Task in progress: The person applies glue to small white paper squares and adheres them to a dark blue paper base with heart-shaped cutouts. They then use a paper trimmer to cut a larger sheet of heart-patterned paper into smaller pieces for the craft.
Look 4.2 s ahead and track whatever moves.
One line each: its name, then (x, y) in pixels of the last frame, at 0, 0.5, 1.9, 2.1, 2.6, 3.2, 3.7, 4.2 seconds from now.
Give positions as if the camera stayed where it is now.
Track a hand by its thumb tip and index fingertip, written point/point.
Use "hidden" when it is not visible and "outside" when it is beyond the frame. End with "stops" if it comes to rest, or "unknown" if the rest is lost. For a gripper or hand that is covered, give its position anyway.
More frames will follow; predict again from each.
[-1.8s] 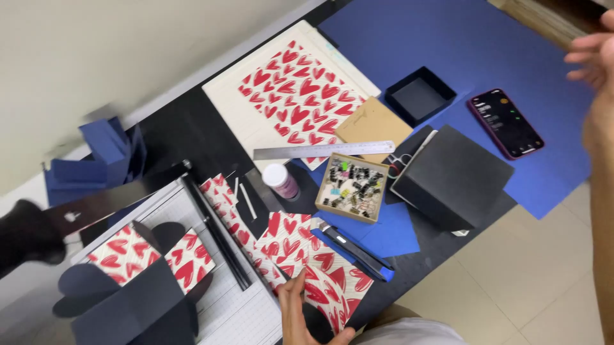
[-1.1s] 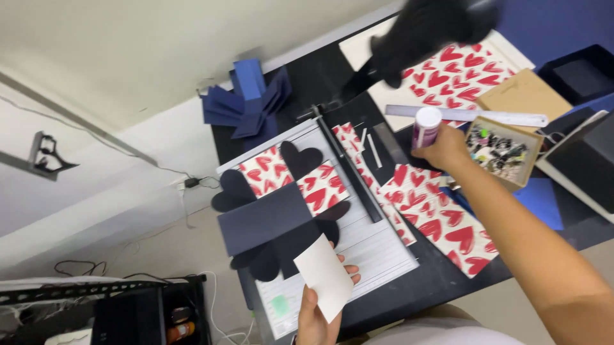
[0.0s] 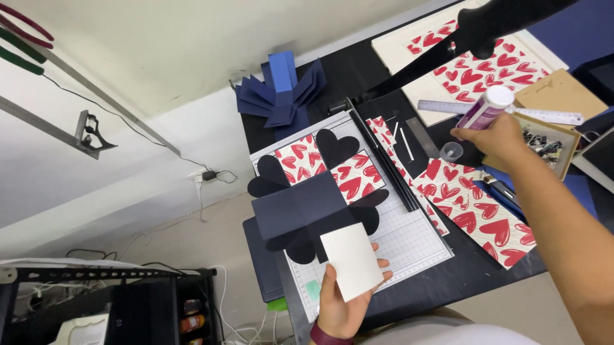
purple tacky glue bottle: (484, 111) (450, 179) (419, 197) (420, 203) (421, 220) (422, 216) (427, 229) (421, 233)
heart-patterned paper square with white back: (351, 261) (367, 244) (357, 251) (355, 250) (348, 249) stops
left hand: (328, 264)/(363, 240) (336, 247)/(381, 223) (326, 255)/(369, 229) (324, 254)/(362, 226) (318, 255)/(352, 222) (318, 253)/(354, 222) (317, 253)/(354, 222) (325, 250)/(357, 222)
right hand: (452, 133)/(477, 118) (448, 196)/(445, 172) (411, 215)/(416, 197) (412, 222)/(415, 196) (415, 237)/(417, 214) (415, 233)/(417, 213) (422, 247)/(423, 227) (417, 254)/(416, 232)

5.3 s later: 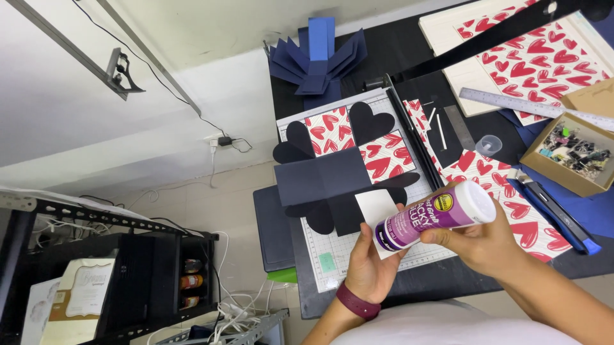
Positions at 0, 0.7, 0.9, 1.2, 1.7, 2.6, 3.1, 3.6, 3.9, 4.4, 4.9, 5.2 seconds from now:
purple tacky glue bottle: (433, 216) (419, 176) (415, 172) (419, 168) (438, 165) (442, 166) (420, 174) (419, 190) (428, 204) (425, 175) (435, 189) (453, 197)
heart-patterned paper square with white back: (381, 217) (388, 226) (388, 226) (385, 226) (386, 227) (391, 231) (392, 232) (390, 232) (388, 225) (389, 229) (380, 220) (376, 217)
left hand: (363, 222)/(392, 203) (368, 224)/(388, 203) (369, 224)/(387, 201) (367, 224)/(387, 201) (367, 226)/(390, 202) (371, 230)/(398, 203) (375, 231)/(399, 204) (369, 228)/(398, 203) (368, 225)/(398, 205) (367, 228)/(399, 204) (358, 220)/(386, 194) (352, 218)/(382, 191)
right hand: (424, 238)/(430, 201) (410, 197)/(420, 169) (405, 191)/(412, 170) (407, 187)/(418, 167) (423, 182)/(434, 165) (427, 184)/(436, 167) (405, 194)/(410, 171) (408, 213)/(412, 189) (413, 228)/(416, 208) (407, 194)/(412, 170) (418, 209)/(422, 186) (436, 216)/(441, 194)

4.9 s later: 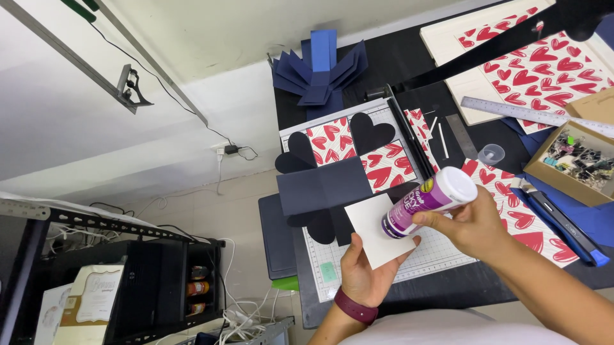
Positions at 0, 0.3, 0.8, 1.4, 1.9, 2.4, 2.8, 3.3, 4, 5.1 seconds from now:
purple tacky glue bottle: (428, 202) (446, 211) (436, 181) (428, 216) (526, 121) (512, 134) (525, 124) (529, 123) (519, 139) (519, 139)
clear plastic glue cap: (491, 154) (491, 154) (491, 154) (491, 154) (491, 154) (486, 156) (498, 141) (506, 143) (502, 149) (502, 149)
heart-patterned paper square with white back: (378, 231) (374, 228) (385, 232) (381, 228) (382, 231) (388, 227) (385, 226) (384, 222) (378, 207) (363, 223)
left hand: (355, 231)/(384, 204) (350, 229)/(381, 202) (362, 234)/(391, 207) (362, 228)/(389, 203) (358, 232)/(385, 207) (365, 226)/(389, 206) (366, 227)/(383, 202) (368, 225)/(384, 195) (383, 233)/(372, 176) (329, 242)/(327, 226)
right hand: (415, 220)/(420, 197) (434, 227)/(439, 205) (424, 192)/(431, 178) (419, 234)/(420, 209) (513, 121)/(530, 114) (503, 130)/(528, 124) (512, 127)/(539, 111) (511, 137)/(539, 118) (400, 202)/(399, 210) (389, 218)/(390, 225)

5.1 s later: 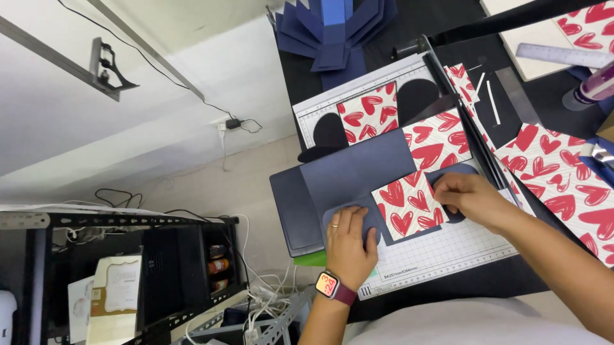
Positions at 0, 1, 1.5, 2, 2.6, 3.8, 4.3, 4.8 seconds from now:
left hand: (372, 230)/(367, 211) (385, 229)/(371, 206) (383, 228)/(370, 205) (384, 228)/(370, 205) (389, 234)/(370, 205) stops
right hand: (437, 196)/(439, 204) (433, 208)/(434, 212) (432, 208)/(433, 212) (430, 207)/(435, 211) (430, 208)/(436, 211) (428, 223)/(421, 185) stops

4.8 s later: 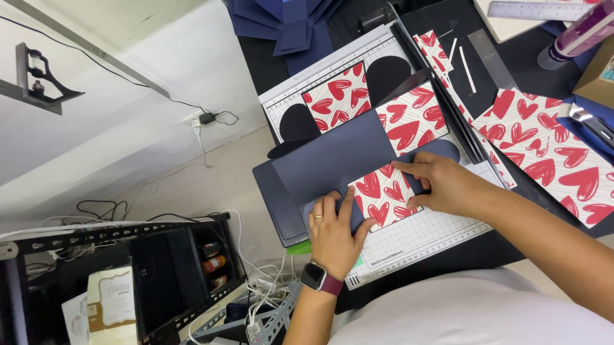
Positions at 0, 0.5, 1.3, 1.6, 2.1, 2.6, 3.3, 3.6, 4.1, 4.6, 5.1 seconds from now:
heart-patterned paper square with white back: (385, 196) (389, 196) (400, 211) (439, 133) stops
heart-patterned paper square with white back: (514, 122) (514, 122) (514, 122) (514, 122) (514, 122) (505, 127) (402, 202) (377, 161) (375, 189) (383, 184) (380, 191)
dark blue paper base with heart-shaped corners: (359, 147) (360, 145) (360, 145) (360, 145) (352, 149) (374, 146) (346, 152) (344, 152) (350, 148) stops
blue and black utility knife: (593, 129) (593, 129) (593, 129) (593, 129) (568, 147) (588, 149) outside stops
left hand: (375, 221)/(351, 192) (375, 231)/(350, 189) (362, 216)/(353, 185) (354, 212)/(348, 182) (279, 227)/(300, 191) (410, 218)/(400, 209) (395, 188)/(362, 161) (395, 199)/(356, 174) (391, 223)/(347, 178) (408, 207)/(383, 171) (397, 222)/(363, 165)
right hand: (412, 205)/(399, 166) (362, 235)/(353, 193) (382, 271)/(388, 211) (394, 277)/(393, 228) outside (522, 148)/(531, 91) (403, 158)/(390, 162) (391, 128)/(370, 118) (437, 137)/(433, 109) (541, 62)/(576, 39) (531, 65)/(581, 34)

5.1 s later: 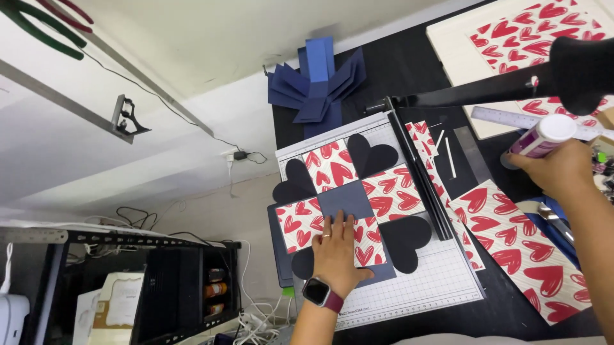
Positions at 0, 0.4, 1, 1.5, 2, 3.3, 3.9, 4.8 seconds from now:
purple tacky glue bottle: (542, 139) (579, 128) (597, 195) (469, 238) (406, 235) (423, 202) (426, 214) (437, 238)
heart-patterned paper square with white back: (361, 242) (357, 250) (361, 248) (372, 251) (373, 276) (359, 275) (359, 270) (352, 266)
dark blue paper base with heart-shaped corners: (345, 202) (350, 208) (352, 206) (350, 214) stops
left hand: (372, 274)/(350, 218) (358, 283)/(361, 223) (363, 278)/(362, 238) (366, 253)/(364, 232) (357, 268)/(376, 251) (331, 278)/(376, 239) (331, 274)/(367, 236) (325, 269)/(361, 231)
right hand: (505, 159)/(550, 140) (525, 144)/(568, 131) (546, 199)/(595, 173) (465, 258)/(430, 238) (405, 247)/(386, 229) (414, 219)/(419, 192) (416, 233)/(421, 211) (427, 257)/(431, 230)

